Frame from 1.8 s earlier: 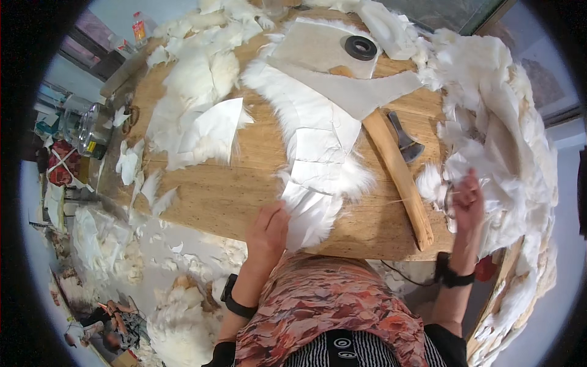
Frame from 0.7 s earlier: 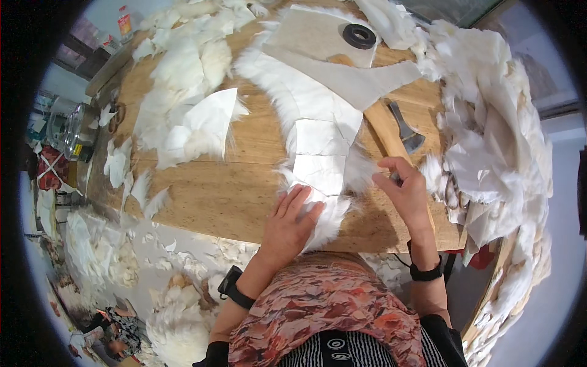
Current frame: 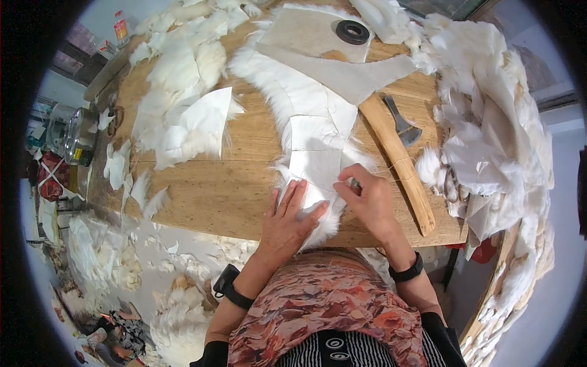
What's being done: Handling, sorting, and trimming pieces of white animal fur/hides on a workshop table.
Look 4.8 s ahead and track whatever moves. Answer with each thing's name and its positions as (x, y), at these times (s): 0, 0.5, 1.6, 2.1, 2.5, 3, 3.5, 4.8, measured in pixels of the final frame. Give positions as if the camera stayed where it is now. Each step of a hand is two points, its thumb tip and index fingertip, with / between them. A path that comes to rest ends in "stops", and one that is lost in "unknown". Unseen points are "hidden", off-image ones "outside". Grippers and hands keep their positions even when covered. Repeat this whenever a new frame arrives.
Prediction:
sewing needle with white thread: (337, 182) (325, 187) (338, 174) (327, 178) (325, 180) (322, 187) (321, 186) (341, 203)
left hand: (312, 224)/(325, 206) (312, 195)/(318, 180) (314, 186)/(316, 184) (318, 187)/(317, 183) (317, 186)/(316, 184) (317, 187)/(317, 183) (317, 187)/(316, 184) (333, 199)/(340, 192)
right hand: (337, 190)/(344, 177) (326, 195)/(333, 177) (344, 180)/(341, 173) (336, 175)/(333, 173) (332, 181)/(333, 175) (330, 192)/(324, 166) (329, 185)/(324, 172) (343, 215)/(339, 212)

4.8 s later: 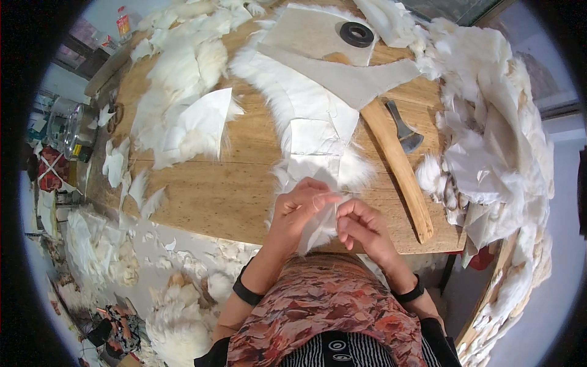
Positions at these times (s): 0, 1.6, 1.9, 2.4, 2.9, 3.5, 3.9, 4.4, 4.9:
sewing needle with white thread: (338, 209) (488, 163) (313, 257) (328, 247) (455, 159) (332, 250) (477, 162) (460, 179) (424, 127)
left hand: (330, 205)/(338, 198) (316, 194)/(317, 189) (326, 207)/(328, 202) (319, 197)/(318, 190) (316, 195)/(317, 194) (323, 203)/(321, 193) (315, 196)/(315, 194) (316, 200)/(324, 199) (317, 199)/(320, 199)
right hand: (341, 221)/(337, 217) (476, 173)/(473, 164) (329, 249)/(322, 243) (335, 251)/(332, 247) (434, 173)/(431, 171) (337, 250)/(335, 247) (475, 169)/(473, 162) (465, 172)/(463, 172) (430, 135)/(425, 137)

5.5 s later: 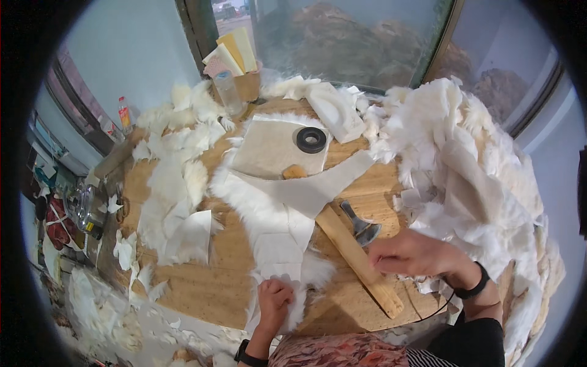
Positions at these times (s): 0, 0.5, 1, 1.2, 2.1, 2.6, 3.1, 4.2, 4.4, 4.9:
stitched white fur panel: (273, 239) (272, 237) (272, 232) (271, 230) (277, 221) (279, 227) (277, 238) (256, 229) stops
beige pattern template: (294, 186) (294, 186) (294, 186) (294, 186) (294, 186) (308, 179) (257, 200) (277, 219) (277, 220) (275, 224)
folded off-white hide piece: (336, 112) (336, 112) (338, 107) (358, 108) stops
left hand: (288, 297)/(290, 297) (288, 300)/(290, 299) (289, 304)/(291, 301) (287, 304)/(290, 301) (296, 295)/(300, 289) (293, 308)/(289, 290) (290, 320)/(285, 300) (272, 320)/(273, 307) (273, 318)/(276, 308) (268, 317)/(269, 310)
right hand: (377, 263)/(376, 260) (369, 124)/(367, 124) (364, 117)/(363, 117) (387, 105)/(385, 103) (334, 121)/(336, 120) (366, 160)/(375, 154) (311, 219)/(312, 205) (283, 312)/(281, 305) (300, 307)/(301, 302) (298, 309)/(304, 310)

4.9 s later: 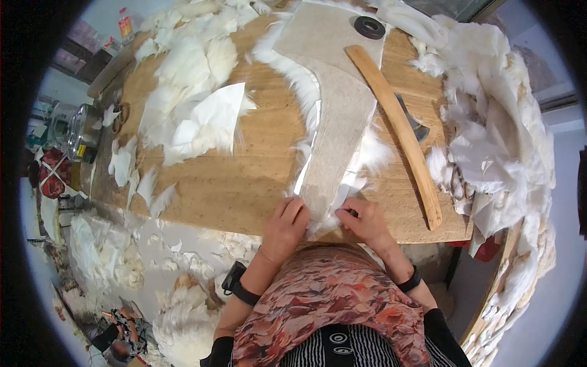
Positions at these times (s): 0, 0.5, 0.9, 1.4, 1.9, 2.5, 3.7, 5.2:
long wooden ruler: (402, 128) (402, 128) (402, 128) (402, 128) (402, 128) (391, 131) (338, 208) (333, 200)
curved-blade metal fur knife: (415, 125) (415, 125) (402, 108) (404, 120) (410, 115) (400, 139) (315, 159) (335, 206)
long curved white fur offcut: hidden hidden hidden hidden hidden hidden (301, 213) (290, 229)
left hand: (303, 221)/(306, 211) (307, 226)/(310, 214) (302, 227)/(307, 213) (301, 231)/(305, 216) (305, 232)/(312, 212) (307, 233)/(311, 214) (290, 218)/(284, 215) (273, 235)/(275, 239)
right hand: (338, 211)/(343, 213) (344, 214)/(347, 211) (407, 114)/(412, 115) (407, 123)/(413, 120) (410, 116)/(419, 115) (387, 145)/(408, 134) (315, 138)/(305, 150) (331, 221)/(323, 215)

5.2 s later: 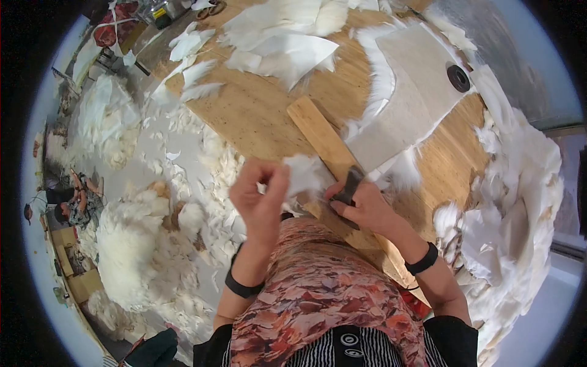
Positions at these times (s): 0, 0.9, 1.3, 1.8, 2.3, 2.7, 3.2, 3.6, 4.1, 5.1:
long wooden ruler: (350, 183) (358, 190) (409, 172) stops
curved-blade metal fur knife: (349, 191) (363, 201) (410, 193) (339, 172) (350, 180) (339, 184) (338, 180) (333, 182) (348, 162) (420, 214)
long curved white fur offcut: (303, 176) (324, 103) stops
left hand: (284, 171)/(284, 175) (310, 200)/(325, 186) (306, 191)/(321, 181) (305, 170)/(319, 166) (299, 175)/(309, 169) (299, 178)/(309, 170) (300, 176)/(309, 171) (305, 167)/(309, 162) (309, 166)/(312, 162) (251, 59)/(261, 45)
right hand: (336, 202)/(333, 192) (355, 216)/(380, 203) (400, 199)/(421, 199) (326, 175)/(322, 182) (353, 172)/(356, 163) (332, 175)/(339, 169) (329, 169)/(339, 164) (321, 174)/(325, 172) (334, 157)/(341, 151) (434, 194)/(419, 204)

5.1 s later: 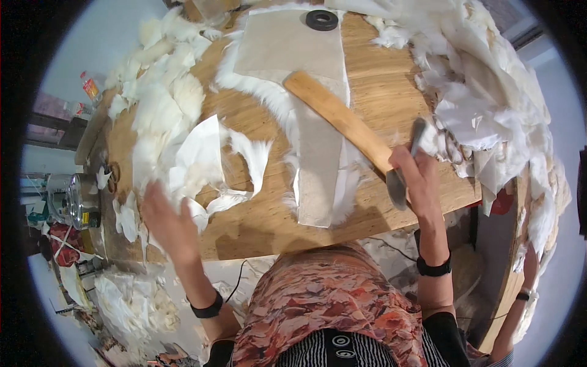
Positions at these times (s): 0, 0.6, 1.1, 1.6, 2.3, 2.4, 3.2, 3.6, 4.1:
curved-blade metal fur knife: (404, 170) (327, 161) (307, 182) (316, 175) (322, 180) (322, 181) (321, 192) (319, 204) (320, 212)
left hand: (176, 198)/(170, 182) (339, 198)/(335, 182) (323, 194)/(321, 192) (328, 186)/(328, 178) (332, 193)/(332, 185) (332, 193)/(332, 185) (331, 206)/(329, 197) (329, 218)/(327, 209) (331, 227)/(328, 219)
right hand: (398, 146)/(395, 161) (324, 179)/(343, 171) (353, 170)/(350, 165) (348, 183)/(350, 177) (347, 183)/(349, 180) (347, 183)/(349, 180) (344, 188)/(344, 187) (346, 193)/(347, 191) (360, 192)/(359, 191)

